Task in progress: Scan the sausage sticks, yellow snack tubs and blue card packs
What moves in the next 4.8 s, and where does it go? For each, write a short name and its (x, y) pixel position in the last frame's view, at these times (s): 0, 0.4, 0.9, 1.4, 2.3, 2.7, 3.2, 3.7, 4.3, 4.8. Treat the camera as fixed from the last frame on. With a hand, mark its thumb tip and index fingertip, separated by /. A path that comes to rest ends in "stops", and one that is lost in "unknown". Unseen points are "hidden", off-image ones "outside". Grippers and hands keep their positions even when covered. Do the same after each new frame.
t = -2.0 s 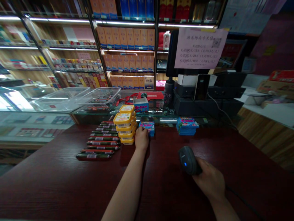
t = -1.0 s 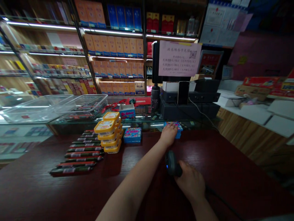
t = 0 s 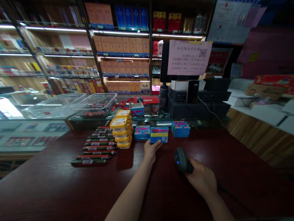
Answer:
blue card pack: (159, 135) (155, 135) (155, 135) (157, 136) (144, 130) stops
blue card pack: (181, 125) (181, 125) (181, 125) (181, 125) (181, 125) (181, 125) (181, 125) (181, 125) (181, 126) (157, 134)
left hand: (161, 141)/(157, 138) (159, 140)/(154, 138) (159, 140)/(154, 137) (160, 140)/(156, 138) (148, 137)/(147, 132) (145, 135)/(145, 131) (145, 135)/(146, 130) (174, 138)/(180, 133) (180, 131)/(181, 133) (157, 135)/(154, 134)
right hand: (188, 167)/(186, 165) (179, 167)/(179, 159) (179, 165)/(180, 160) (189, 167)/(187, 161) stops

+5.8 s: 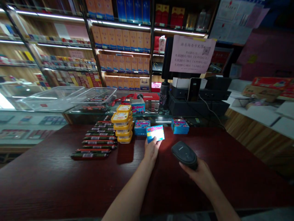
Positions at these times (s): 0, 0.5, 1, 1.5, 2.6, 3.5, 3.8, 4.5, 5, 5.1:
blue card pack: (155, 134) (157, 134) (150, 121) (143, 123) stops
blue card pack: (180, 123) (180, 123) (180, 123) (180, 123) (180, 123) (181, 123) (162, 122) (150, 133) stops
left hand: (156, 137)/(151, 133) (158, 136)/(154, 135) (147, 124)/(152, 119) (148, 132)/(149, 124) (160, 132)/(165, 126) (175, 128)/(176, 128) (161, 127)/(158, 125) (153, 138)/(148, 136) stops
right hand: (181, 163)/(182, 161) (188, 161)/(188, 156) (189, 160)/(187, 156) (189, 162)/(187, 157) (189, 162)/(187, 158) (189, 161)/(187, 159) (190, 161)/(187, 159) (180, 166)/(179, 160) (184, 164)/(183, 157) (186, 163)/(186, 157)

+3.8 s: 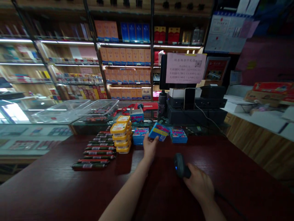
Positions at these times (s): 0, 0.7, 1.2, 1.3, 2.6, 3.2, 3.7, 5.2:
black barcode scanner: (181, 166) (178, 169) (180, 167) (181, 165) (179, 168) (179, 165) (178, 164) (176, 169)
blue card pack: (159, 132) (148, 143) (148, 143) (148, 143) (140, 131) stops
blue card pack: (178, 133) (178, 133) (178, 133) (178, 133) (178, 133) (178, 133) hidden (142, 149)
left hand: (158, 136)/(155, 135) (151, 148)/(146, 145) (151, 147)/(146, 145) (151, 147)/(146, 145) (143, 136)/(147, 134) (155, 138)/(159, 133) unknown
right hand: (188, 173)/(186, 170) (175, 178)/(175, 171) (180, 176)/(180, 168) (183, 174)/(184, 168) (185, 175)/(182, 168) (186, 174)/(183, 165) (185, 172)/(181, 164) (174, 181)/(173, 172)

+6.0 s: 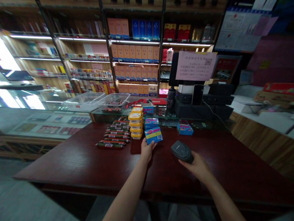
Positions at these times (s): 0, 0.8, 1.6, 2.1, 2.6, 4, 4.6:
black barcode scanner: (182, 152) (182, 150) (182, 153) (182, 151) (183, 150) (182, 152) (187, 148)
blue card pack: (153, 136) (153, 125) (151, 120) stops
blue card pack: (185, 128) (185, 128) (185, 128) (185, 128) (185, 126) (159, 131) (160, 132)
left hand: (155, 141)/(151, 137) (154, 129)/(151, 128) (153, 123)/(155, 124) (159, 124)/(162, 123) (182, 133)/(186, 128) (162, 136)/(158, 133) (163, 137)/(161, 134)
right hand: (180, 159)/(181, 155) (187, 157)/(186, 153) (189, 158)/(185, 153) (189, 158)/(186, 153) (190, 158)/(187, 151) (188, 158)/(185, 152) (185, 155)/(185, 154)

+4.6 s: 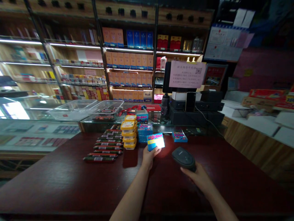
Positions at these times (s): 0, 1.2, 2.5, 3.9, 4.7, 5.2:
black barcode scanner: (184, 159) (185, 166) (184, 165) (186, 161) (186, 157) (187, 160)
blue card pack: (156, 142) (146, 125) stops
blue card pack: (180, 136) (180, 136) (180, 134) (155, 139) (155, 140) (157, 137)
left hand: (159, 148)/(156, 144) (149, 128)/(151, 128) (177, 143)/(179, 139) (158, 144)/(154, 143) (159, 146)/(155, 144) (157, 141)/(155, 140)
right hand: (182, 167)/(182, 165) (192, 171)/(188, 168) (193, 172)/(188, 165) (192, 169)/(189, 165) (182, 164)/(184, 166) (191, 167)/(191, 165)

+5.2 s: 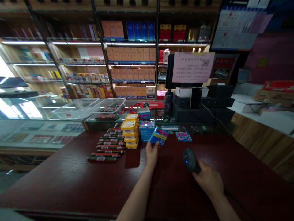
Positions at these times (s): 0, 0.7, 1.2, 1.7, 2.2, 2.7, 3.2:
blue card pack: (159, 136) (148, 123) stops
blue card pack: (184, 136) (184, 136) (184, 136) (184, 134) (175, 137) (171, 136) (160, 142)
left hand: (159, 141)/(157, 140) (150, 127)/(150, 127) (152, 128)/(153, 125) (181, 141)/(185, 137) (181, 142)/(173, 137) (167, 135)/(169, 136) (160, 144)/(156, 139)
right hand: (196, 168)/(196, 166) (197, 171)/(194, 167) (197, 170)/(194, 166) (197, 169)/(193, 166) (197, 170)/(194, 165) (198, 170)/(194, 165) (192, 166)/(191, 162)

